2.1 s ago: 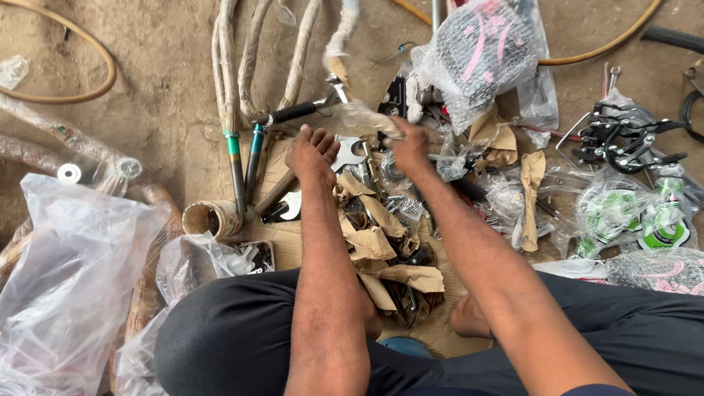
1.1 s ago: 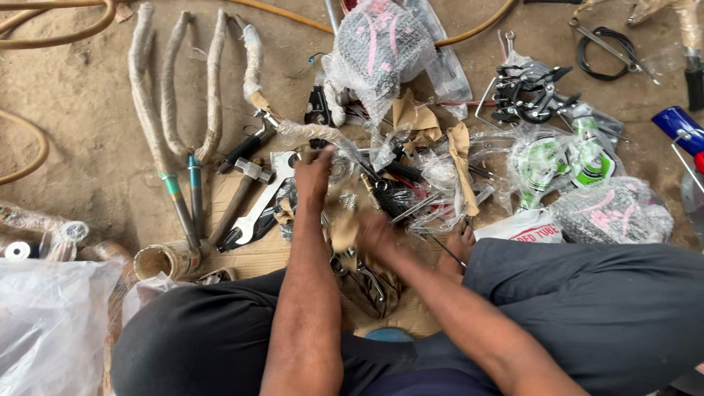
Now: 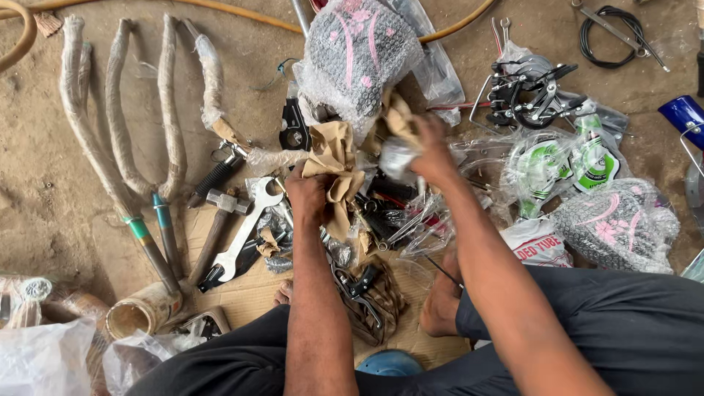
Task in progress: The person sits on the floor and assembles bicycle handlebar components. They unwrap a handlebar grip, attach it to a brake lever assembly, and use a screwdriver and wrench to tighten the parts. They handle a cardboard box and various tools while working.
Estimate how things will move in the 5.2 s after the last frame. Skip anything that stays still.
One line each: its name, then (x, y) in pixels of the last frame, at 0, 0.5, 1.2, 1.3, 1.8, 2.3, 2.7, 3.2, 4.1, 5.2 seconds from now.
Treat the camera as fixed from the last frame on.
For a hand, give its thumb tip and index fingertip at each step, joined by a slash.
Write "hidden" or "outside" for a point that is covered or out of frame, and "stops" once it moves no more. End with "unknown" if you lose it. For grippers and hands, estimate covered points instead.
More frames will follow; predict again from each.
bunch of brown wrapping paper: (333, 171) (371, 187) (314, 183) (326, 185) (382, 193) (362, 171) (321, 188) (297, 146) (285, 122) (290, 114)
left hand: (330, 174)/(323, 156) (371, 185)/(379, 181) (311, 165)/(317, 157) (319, 162)/(324, 154) (376, 198)/(366, 173) (375, 155)/(381, 143) (319, 159)/(328, 150) (301, 141)/(307, 123) (279, 119)/(273, 92) (308, 109)/(294, 79)
right hand: (406, 161)/(408, 113) (370, 149)/(373, 138) (390, 146)/(374, 128) (398, 145)/(392, 137) (426, 234)/(407, 212) (389, 179)/(363, 129) (436, 196)/(410, 180) (475, 145)/(466, 133) (425, 188)/(421, 173) (418, 195)/(421, 187)

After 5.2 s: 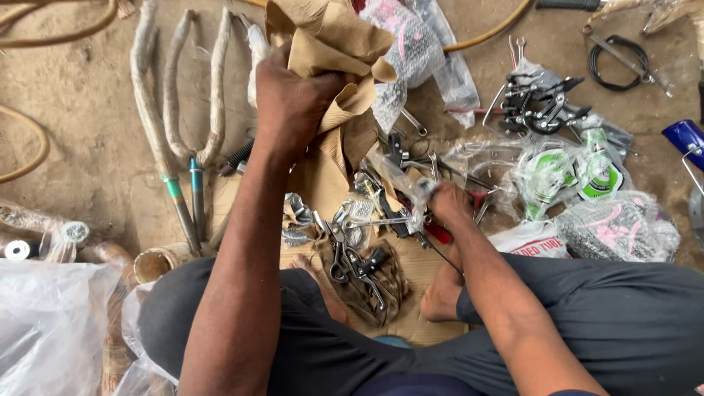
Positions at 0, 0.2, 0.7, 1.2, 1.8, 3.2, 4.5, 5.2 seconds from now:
bunch of brown wrapping paper: (332, 77) (329, 76) (305, 86) (330, 74) (334, 73) (329, 102) (224, 74) outside
left hand: (347, 77)/(338, 52) (338, 72)/(325, 50) (300, 59)/(292, 37) (329, 37)/(324, 13) (347, 67)/(332, 42) (345, 104)/(346, 89) (202, 49)/(188, 31) outside
right hand: (429, 195)/(432, 189) (437, 175)/(438, 174) (435, 190)/(437, 192) (400, 208)/(405, 209) (381, 199)/(392, 160) (343, 74)/(326, 70) (150, 72)/(99, 44) (213, 358)/(202, 349)

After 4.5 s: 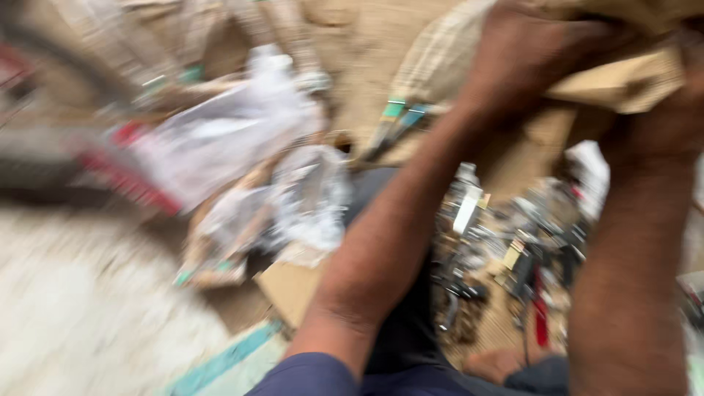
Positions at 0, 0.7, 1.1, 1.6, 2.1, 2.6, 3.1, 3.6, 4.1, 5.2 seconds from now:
plastic-wrapped handlebar: (512, 114) (512, 114) (512, 114) (512, 114) (512, 114) (512, 114) (503, 99) (500, 105) (533, 152) (492, 129)
bunch of brown wrapping paper: (616, 72) (208, 273) (260, 274) stops
left hand: (599, 46)/(599, 28) (247, 270)/(224, 284) (236, 277)/(214, 291) (461, 59)/(448, 20) (519, 185)/(505, 177) (528, 213)/(530, 206) (513, 177)/(523, 180) outside/(462, 15) (448, 68)/(454, 80) (548, 172)/(554, 161)
right hand: (626, 34)/outside (304, 233)/(300, 221) (299, 182)/(299, 163) (602, 248)/(606, 241) (503, 248)/(511, 254) (553, 239)/(552, 221) (576, 234)/(583, 230) (636, 213)/(635, 220) (586, 228)/(597, 230) (553, 268)/(559, 256)

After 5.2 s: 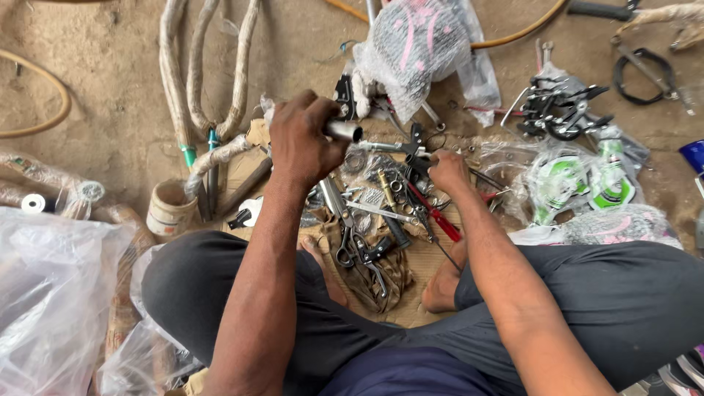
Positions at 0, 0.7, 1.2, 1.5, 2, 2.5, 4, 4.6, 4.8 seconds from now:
plastic-wrapped handlebar: (260, 132) (264, 141) (263, 146) stops
black and silver brake lever: (376, 259) (372, 262) (404, 129) (396, 105) (360, 85) (348, 74) (336, 83) (342, 88) (337, 82)
red screwdriver: (440, 220) (440, 220) (440, 220) (440, 220) (440, 220) (435, 214) (424, 159) (440, 184) (428, 167)
left hand: (341, 126)/(337, 114) (361, 146)/(362, 135) (374, 124)/(359, 131) (373, 119)/(361, 124) (363, 108)/(355, 96) (349, 97)/(319, 57) (341, 113)/(324, 99) stops
right hand: (431, 168)/(429, 155) (380, 243)/(371, 240) (418, 139)/(411, 144) (420, 116)/(398, 124) (369, 104)/(366, 73) (434, 221)/(447, 216) (449, 182)/(457, 142) (452, 190)/(429, 188) (449, 191)/(447, 162)

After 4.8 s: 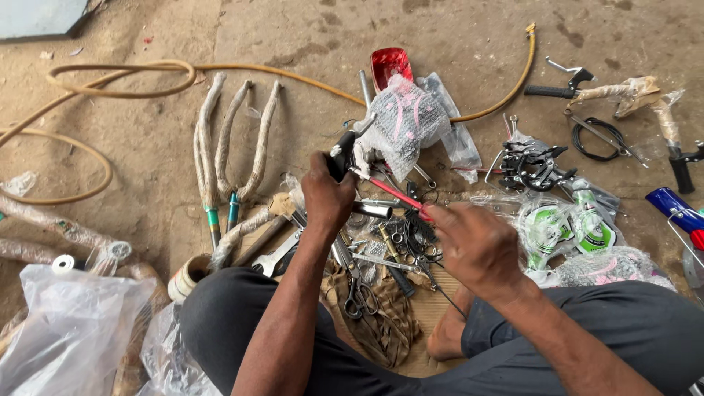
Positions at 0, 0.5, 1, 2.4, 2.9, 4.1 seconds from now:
plastic-wrapped handlebar: (282, 205) (282, 205) (282, 205) (291, 204) (294, 203) (305, 208)
black and silver brake lever: (345, 145) (350, 151) (356, 152) (415, 166) (425, 172) (393, 183)
red screwdriver: (424, 209) (435, 217) (407, 255) stops
left hand: (347, 174)/(333, 166) (350, 174)/(336, 166) (364, 171)/(346, 166) (373, 194)/(374, 195) (389, 206)/(386, 203) (371, 212)/(374, 196)
right hand: (443, 229)/(439, 204) (445, 228)/(427, 221) (402, 218)/(409, 209) (398, 177)/(395, 190) (410, 188)/(410, 197) (369, 193)/(389, 220)

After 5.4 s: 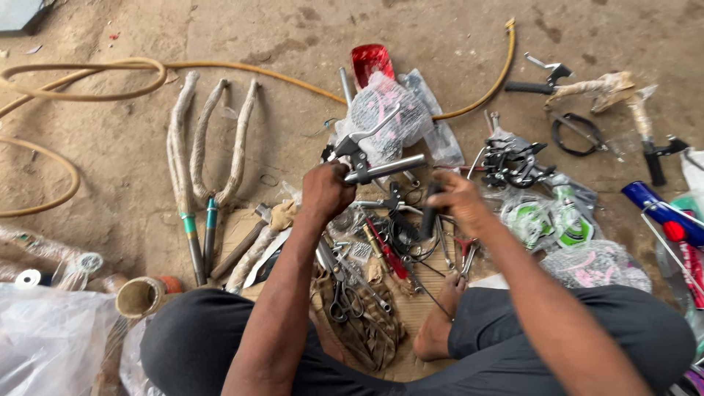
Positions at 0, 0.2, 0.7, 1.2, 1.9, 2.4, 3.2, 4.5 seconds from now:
plastic-wrapped handlebar: (283, 215) (279, 216) (271, 229) (273, 235) (272, 234) (265, 227) (278, 213) (280, 211)
black and silver brake lever: (352, 148) (349, 158) (327, 183) (336, 201) (334, 204) (307, 159) (336, 137) (351, 143)
black rubber handlebar grip: (431, 209) (454, 225) (425, 204) (432, 201) (389, 207) (375, 154) (413, 134) (420, 143)
left hand: (346, 183)/(345, 185) (341, 190)/(339, 191) (329, 212)/(326, 210) (333, 229)/(329, 230) (332, 235)/(332, 230) (326, 184)/(307, 190) (341, 167)/(333, 166) (349, 177)/(337, 180)
right hand: (427, 201)/(429, 172) (445, 210)/(438, 186) (429, 226)/(411, 188) (438, 225)/(420, 199) (406, 232)/(389, 204) (428, 125)/(405, 130) (416, 234)/(411, 226) (270, 258)/(276, 251)

